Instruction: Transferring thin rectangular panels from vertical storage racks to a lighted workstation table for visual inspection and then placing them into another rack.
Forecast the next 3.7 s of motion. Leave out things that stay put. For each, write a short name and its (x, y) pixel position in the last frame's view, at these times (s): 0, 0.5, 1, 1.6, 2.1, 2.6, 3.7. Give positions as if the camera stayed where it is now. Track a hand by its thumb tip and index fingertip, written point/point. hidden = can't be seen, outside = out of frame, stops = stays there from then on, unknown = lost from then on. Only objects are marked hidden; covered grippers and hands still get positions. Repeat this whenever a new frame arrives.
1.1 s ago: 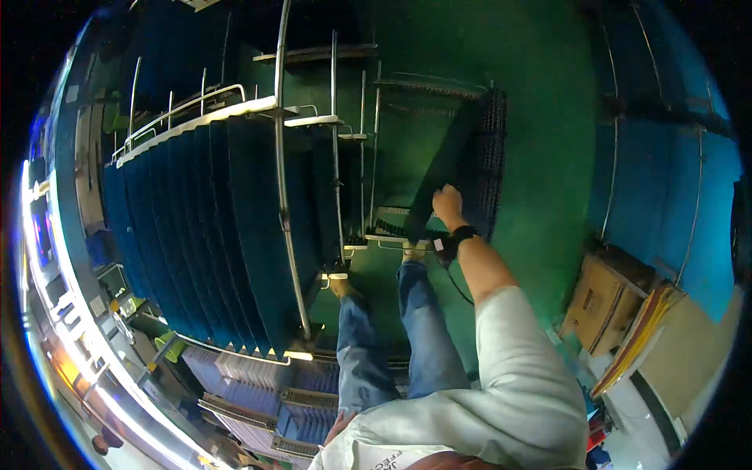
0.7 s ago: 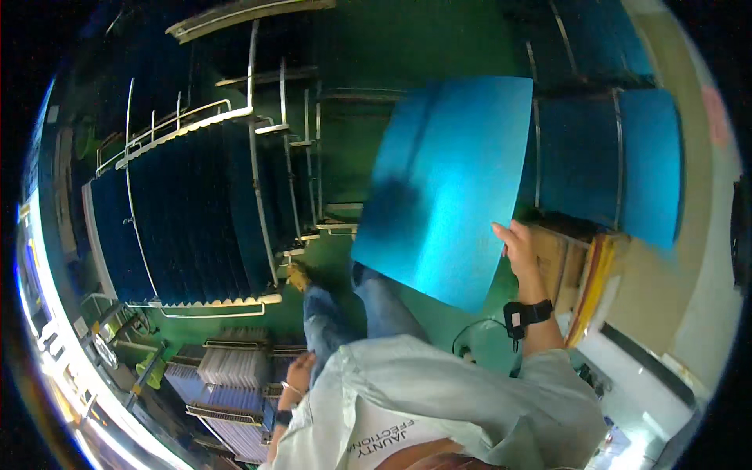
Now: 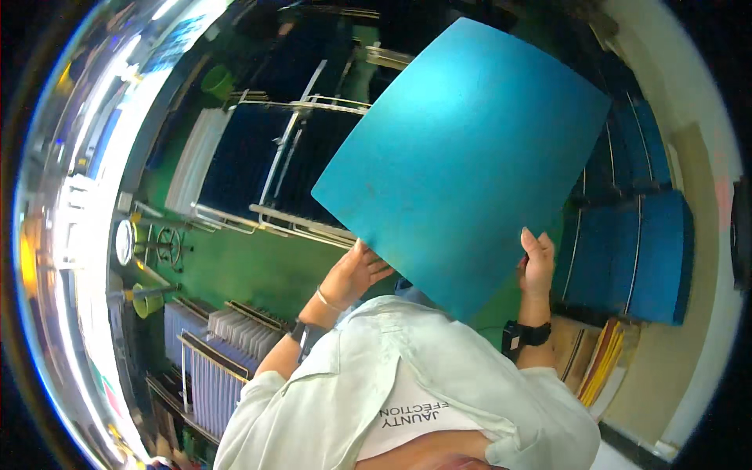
thin blue rectangular panel: (468, 162) (273, 166) (232, 165) (248, 115) (227, 109) (180, 142) (112, 226)
left hand: (357, 243)/(383, 236) (241, 271)/(248, 259) (214, 249)/(219, 242) (230, 252)/(237, 236) (230, 245)/(244, 235) (195, 265)/(210, 265) (129, 284)/(130, 278)
right hand: (524, 230)/(537, 255) (344, 225)/(352, 239) (306, 191)/(313, 206) (333, 178)/(343, 151) (260, 225)/(267, 210) (240, 230)/(242, 202) (130, 208)/(131, 210)

